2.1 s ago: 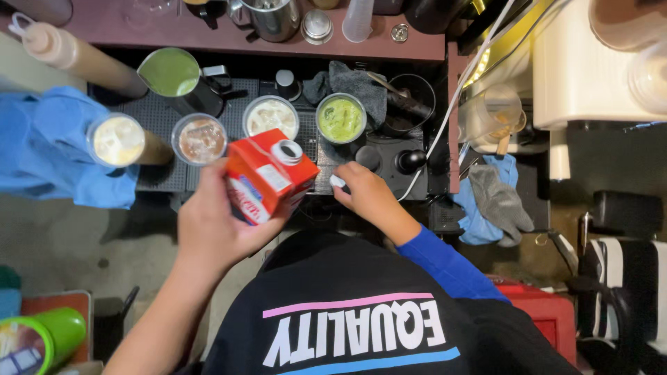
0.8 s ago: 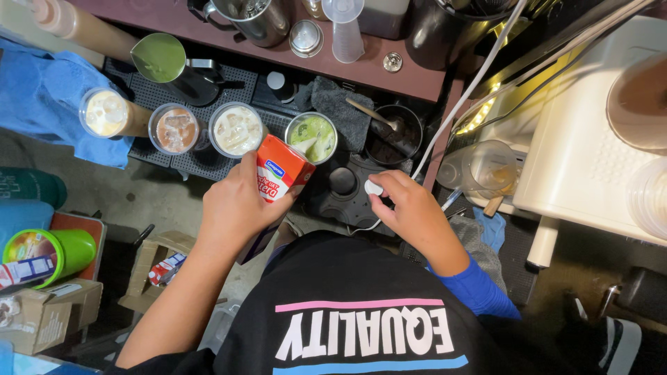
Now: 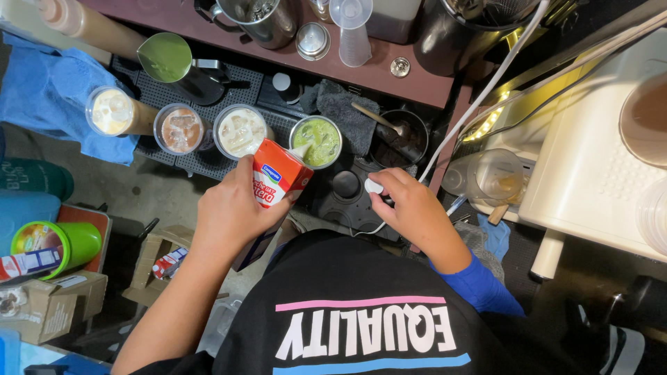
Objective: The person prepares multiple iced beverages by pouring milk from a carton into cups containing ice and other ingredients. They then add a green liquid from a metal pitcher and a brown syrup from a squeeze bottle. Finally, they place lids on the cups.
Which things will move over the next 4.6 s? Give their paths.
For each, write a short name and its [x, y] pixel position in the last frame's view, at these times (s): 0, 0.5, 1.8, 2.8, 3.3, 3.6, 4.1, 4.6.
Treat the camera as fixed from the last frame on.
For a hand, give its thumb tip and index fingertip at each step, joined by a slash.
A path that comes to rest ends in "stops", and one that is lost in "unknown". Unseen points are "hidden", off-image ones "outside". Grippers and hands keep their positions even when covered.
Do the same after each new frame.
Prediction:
red milk carton: [277, 177] [277, 177] [133, 51] outside hidden hidden hidden hidden
white carton cap: [373, 186] [371, 186] [34, 29] hidden hidden hidden hidden hidden
left hand: [292, 197]/[251, 159] [294, 200]/[253, 157] [108, 110]/outside [37, 7]/outside [63, 260]/[97, 215] [130, 366]/[129, 362] outside outside
right hand: [372, 196]/[371, 177] [370, 197]/[369, 177] [30, 37]/[50, 21] outside [26, 280]/[35, 272] [114, 310]/[108, 304] [162, 370]/[153, 368] [144, 372]/[133, 369]

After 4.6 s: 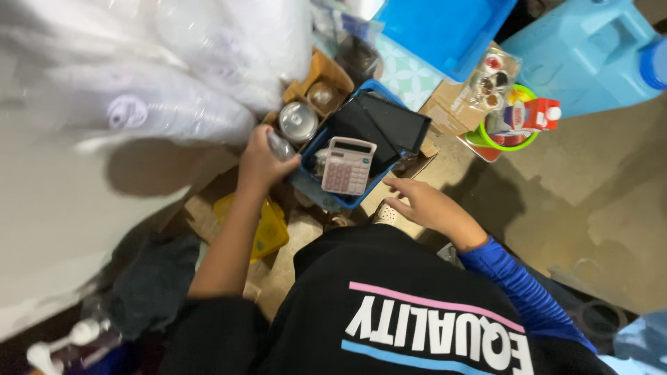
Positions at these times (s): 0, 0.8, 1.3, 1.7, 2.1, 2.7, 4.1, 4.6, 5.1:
stack of clear plastic lids: [279, 146] outside outside outside outside outside outside outside outside
clear plastic lid: hidden [652, 353] outside outside outside outside outside stops
left hand: [297, 158]/[272, 135] [645, 303]/[651, 297] outside outside outside outside outside outside outside
right hand: [386, 203]/[382, 181] outside outside outside outside outside outside outside outside

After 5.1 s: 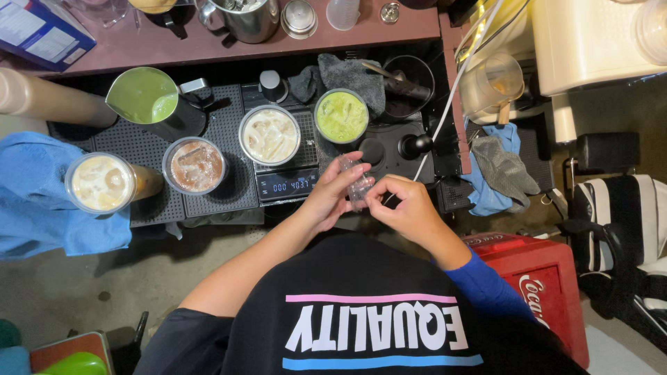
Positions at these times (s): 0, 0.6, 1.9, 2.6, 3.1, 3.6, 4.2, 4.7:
stack of clear plastic lids: [356, 183] [323, 202] [338, 188] [108, 213] [46, 164] outside stops
clear plastic lid: hidden [384, 176] [332, 112] [229, 114] stops
large brown syrup squeeze bottle: outside outside outside outside outside outside [150, 186] [402, 266]
left hand: [357, 170]/[360, 156] [303, 187]/[345, 174] [347, 206]/[344, 160] [102, 216]/[83, 191] [23, 165]/[3, 155] outside [138, 262]/[95, 174] [363, 272]/[406, 248]
right hand: [372, 203]/[375, 199] [417, 169]/[412, 174] [332, 131]/[318, 97] [125, 236]/[115, 205] unknown

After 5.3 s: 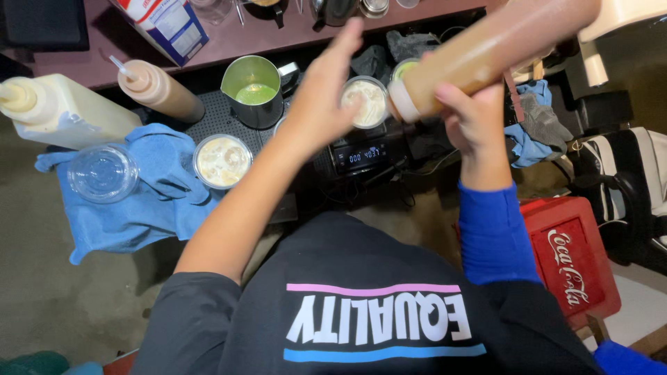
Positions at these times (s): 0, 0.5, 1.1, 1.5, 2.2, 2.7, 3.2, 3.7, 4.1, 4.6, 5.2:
large brown syrup squeeze bottle: [490, 50] [419, 33] [411, 43] [406, 55] [417, 60] [424, 51] [413, 33] [388, 35] [384, 47] [406, 59] [423, 49]
left hand: [368, 93]/[362, 30] [306, 74]/[319, 37] [309, 69]/[321, 33] [280, 72]/[316, 59] [283, 83]/[307, 56] [284, 80]/[293, 44] [268, 76]/[279, 39] [249, 81]/[270, 49] [250, 80]/[277, 52] [266, 81]/[279, 47] [268, 78]/[278, 40]
right hand: [442, 93]/[458, 48] [373, 61]/[420, 21] [367, 68]/[406, 34] [367, 82]/[406, 43] [383, 84]/[420, 43] [393, 72]/[433, 33] [383, 54]/[424, 14] [356, 55]/[392, 14] [353, 74]/[384, 33] [371, 91]/[409, 42] [396, 73]/[433, 28]

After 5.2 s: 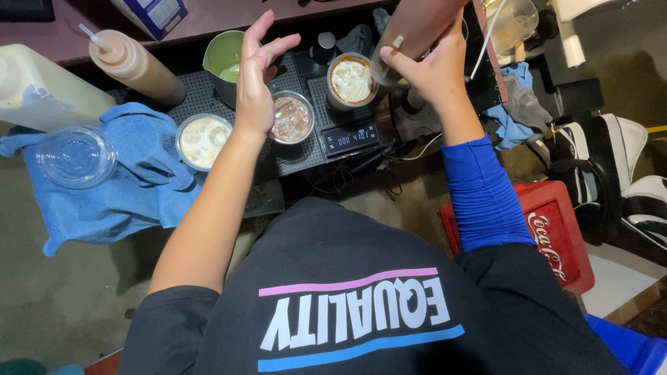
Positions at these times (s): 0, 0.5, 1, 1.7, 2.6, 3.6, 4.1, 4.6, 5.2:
large brown syrup squeeze bottle: [417, 29] [402, 18] [371, 19] [391, 41] [416, 31] [395, 23] [383, 17] [464, 32] [243, 133]
left hand: [257, 54]/[267, 15] [245, 58]/[271, 28] [229, 61]/[259, 33] [248, 58]/[256, 19] [254, 57]/[262, 18] [251, 57]/[264, 21] [250, 55]/[259, 17] [268, 63]/[270, 21] [239, 181]/[188, 118]
right hand: [390, 53]/[428, 6] [377, 33]/outside [349, 36]/outside [359, 73]/[389, 23] [382, 51]/[421, 8] [366, 48]/[405, 1] [353, 45]/outside [433, 39]/[438, 26] [223, 81]/[214, 134]

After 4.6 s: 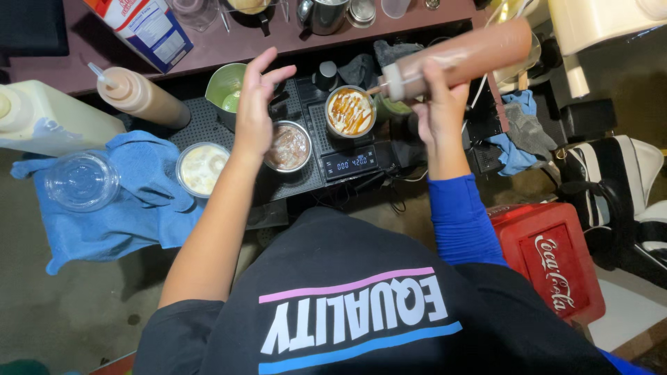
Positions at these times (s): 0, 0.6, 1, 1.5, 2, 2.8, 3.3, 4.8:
stack of clear plastic lids: [81, 181] [81, 181] [81, 181] [81, 181] [81, 181] [81, 181] [81, 181] [54, 191]
clear plastic lid: hidden hidden hidden hidden hidden [162, 209] [337, 166] [325, 130]
large brown syrup squeeze bottle: [459, 59] [248, 156] [98, 142] [59, 40] [81, 64] [81, 44] [81, 44] hidden
left hand: [273, 90]/[275, 52] [243, 201]/[197, 146] [116, 180]/[18, 129] [39, 14]/outside [51, 56]/outside [141, 218]/[151, 216] [328, 174]/[339, 173] [123, 212]/[72, 184]
right hand: [428, 67]/[433, 54] [230, 109]/[221, 156] [3, 122]/[0, 116] outside [128, 239]/[115, 215] [168, 256]/[113, 199] [335, 185]/[327, 135] [323, 160]/[302, 115]

